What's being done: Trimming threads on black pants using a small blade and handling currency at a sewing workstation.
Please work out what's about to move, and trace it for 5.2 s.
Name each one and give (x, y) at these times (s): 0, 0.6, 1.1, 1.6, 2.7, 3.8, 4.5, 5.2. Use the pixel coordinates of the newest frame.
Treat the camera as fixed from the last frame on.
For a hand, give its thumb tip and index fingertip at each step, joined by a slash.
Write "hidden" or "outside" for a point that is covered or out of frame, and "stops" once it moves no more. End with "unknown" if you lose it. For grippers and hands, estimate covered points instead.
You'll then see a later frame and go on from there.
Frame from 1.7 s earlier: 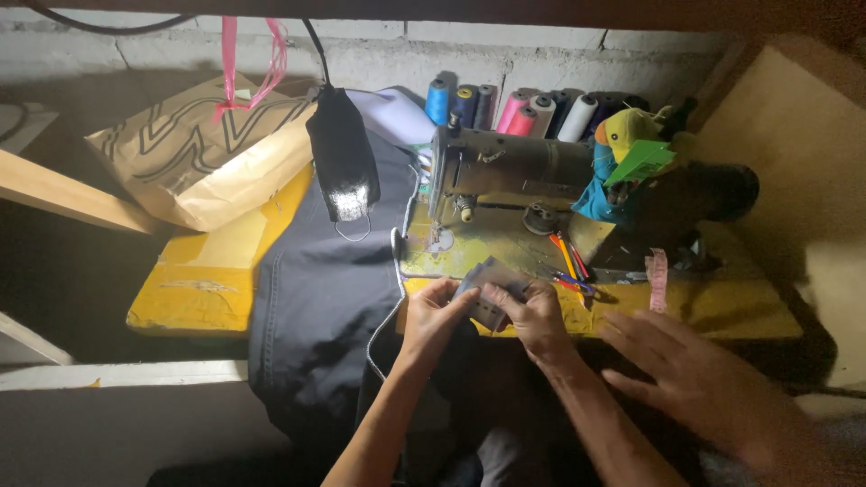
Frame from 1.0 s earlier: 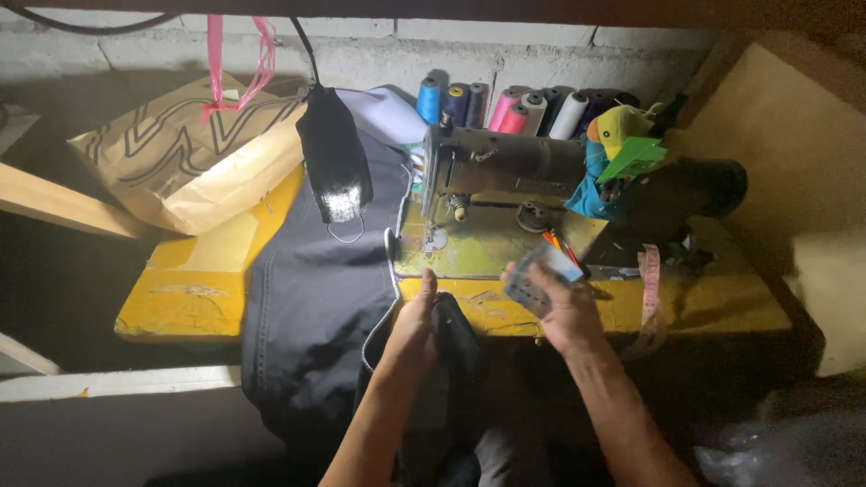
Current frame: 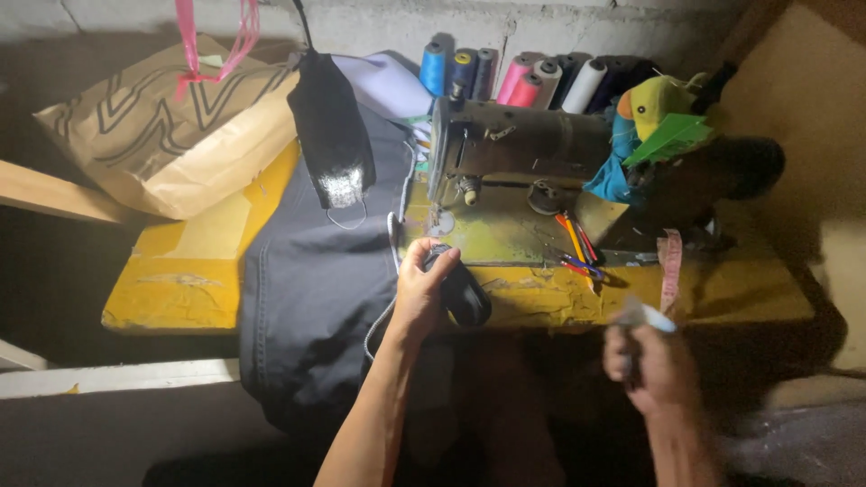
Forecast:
folded banknotes: (639, 331) (497, 249) (467, 267) (499, 262) (457, 316) (479, 313) (474, 286) (478, 280)
small black zip pouch: (460, 288) (431, 303) (458, 320) (451, 309) (438, 284) (454, 285) (459, 288) (459, 300)
left hand: (456, 250)/(444, 246) (423, 238)/(458, 235) (462, 252)/(466, 257) (426, 240)/(448, 243) (404, 242)/(428, 242) (467, 276)/(459, 257) (458, 280)/(454, 247) (455, 272)/(453, 245)
right hand: (628, 330)/(616, 319) (487, 242)/(496, 228) (482, 281)/(461, 250) (501, 272)/(504, 280) (465, 323)/(452, 309) (501, 314)/(470, 297) (482, 290)/(494, 281) (479, 293)/(497, 287)

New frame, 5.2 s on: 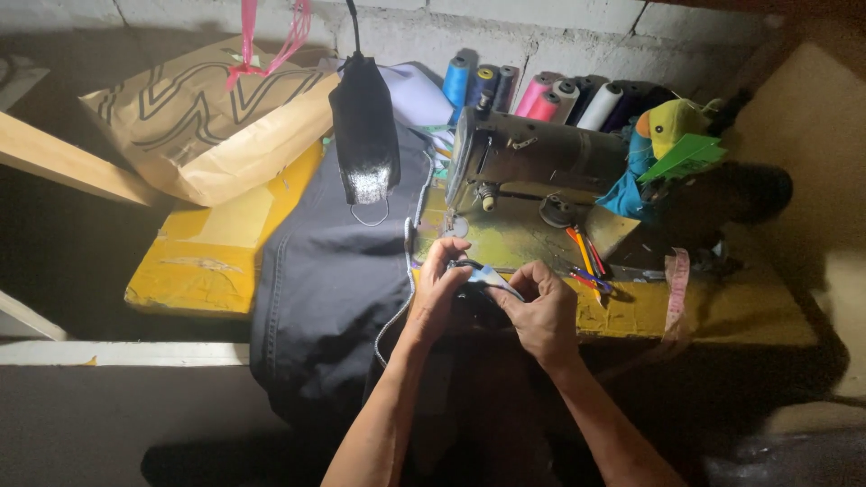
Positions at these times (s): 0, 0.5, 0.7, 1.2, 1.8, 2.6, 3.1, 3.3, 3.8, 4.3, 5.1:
folded banknotes: (492, 280) (495, 281) (493, 282) (509, 277) (519, 270) (618, 341) (629, 350) (618, 353) (564, 327) (598, 351) (632, 352)
small black zip pouch: (474, 298) (476, 297) (478, 296) (492, 294) (491, 292) (479, 290) (492, 285) (488, 273) (483, 290) (471, 269) (472, 289)
left hand: (471, 270)/(470, 245) (479, 272)/(472, 264) (483, 271)/(474, 263) (490, 279)/(474, 270) (493, 268)/(485, 259) (488, 264)/(479, 251) (480, 271)/(459, 229) (470, 272)/(472, 252) (481, 273)/(475, 256) (451, 236)/(454, 218) (477, 292)/(440, 237)
right hand: (492, 293)/(510, 288) (486, 292)/(497, 282) (502, 288)/(501, 281) (526, 270)/(526, 267) (534, 259)/(541, 258) (497, 298)/(498, 285) (513, 289)/(520, 278) (513, 283)/(524, 277) (535, 260)/(521, 265) (501, 285)/(494, 267) (491, 286)/(488, 276)

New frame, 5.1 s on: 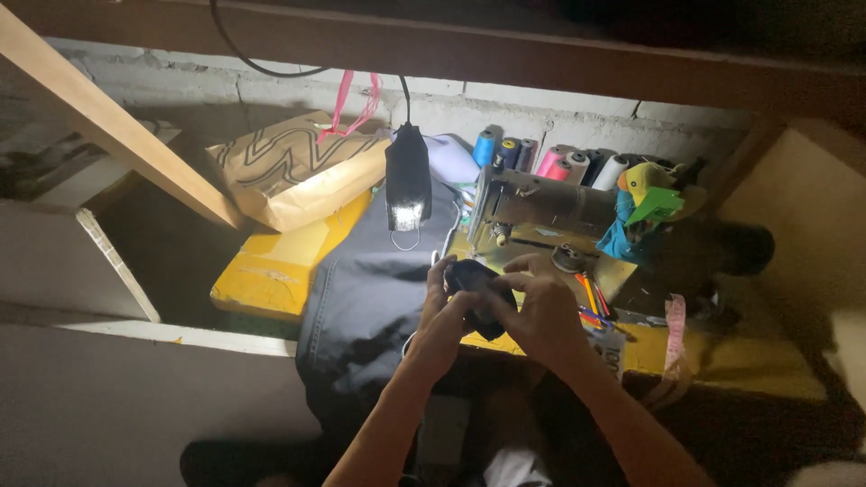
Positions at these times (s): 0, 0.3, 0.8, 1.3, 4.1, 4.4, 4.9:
folded banknotes: (604, 352) (597, 353) (522, 277) (598, 308) hidden (361, 362) (217, 372)
left hand: (479, 294)/(455, 255) (482, 292)/(454, 251) (476, 275)/(445, 251) (498, 294)/(464, 265) (427, 325)/(434, 335) (329, 357)/(335, 369) (182, 375)/(169, 346)
right hand: (491, 293)/(490, 286) (481, 297)/(503, 286) (508, 271)/(525, 286) (563, 248)/(559, 265) (428, 274)/(429, 258) (347, 275)/(346, 250) (203, 312)/(218, 257)

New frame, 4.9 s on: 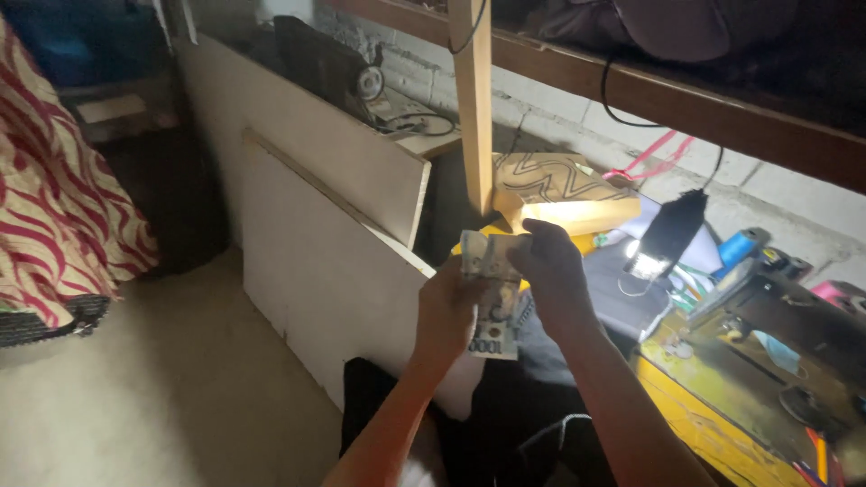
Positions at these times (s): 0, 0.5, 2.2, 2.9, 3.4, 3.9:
folded banknotes: (494, 291) (468, 251) hidden hidden (533, 253) (605, 272)
yellow booklet: hidden hidden outside outside (357, 89) (540, 244)
left hand: (483, 279)/(479, 259) (457, 276)/(457, 282) outside outside (351, 69)/(348, 80) (552, 221)/(530, 217)
right hand: (509, 249)/(526, 221) (488, 231)/(484, 230) unknown

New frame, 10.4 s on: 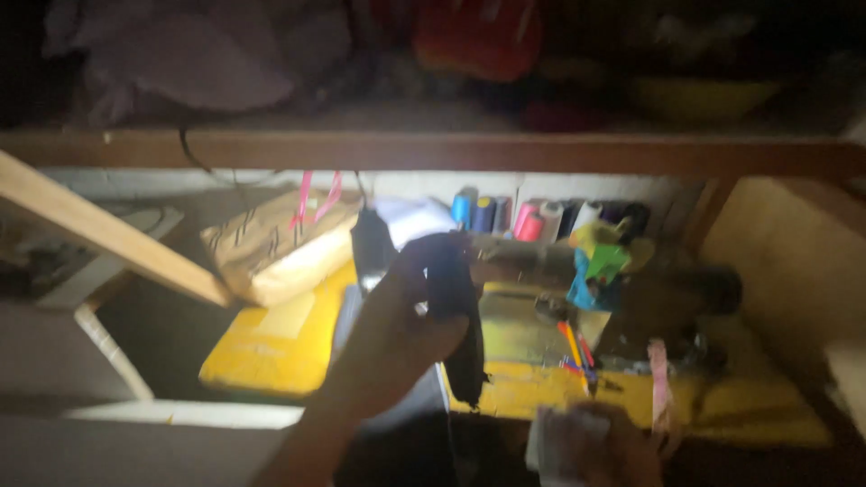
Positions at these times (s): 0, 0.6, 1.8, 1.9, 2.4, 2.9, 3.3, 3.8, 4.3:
folded banknotes: (564, 444) (491, 478) (463, 459) (465, 454) (438, 406) (414, 411) (418, 434) hidden hidden
small black zip pouch: (451, 311) (404, 382) (408, 411) (412, 411) (409, 403) (392, 403) (400, 405) (408, 411) (401, 407)
left hand: (451, 316)/(459, 246) (409, 359)/(390, 349) (435, 413)/(415, 378) (431, 419)/(415, 379) (436, 413)/(405, 378) (411, 410)/(395, 384) (429, 427)/(399, 380) (425, 425)/(404, 376) (389, 413)/(385, 375)
right hand: (570, 432)/(572, 408) (498, 464)/(487, 472) (427, 431)/(429, 444) (440, 429)/(441, 440) (448, 403)/(447, 385) (428, 414)/(442, 411) (423, 415)/(430, 410) (430, 415)/(434, 425) (404, 441)/(402, 420)

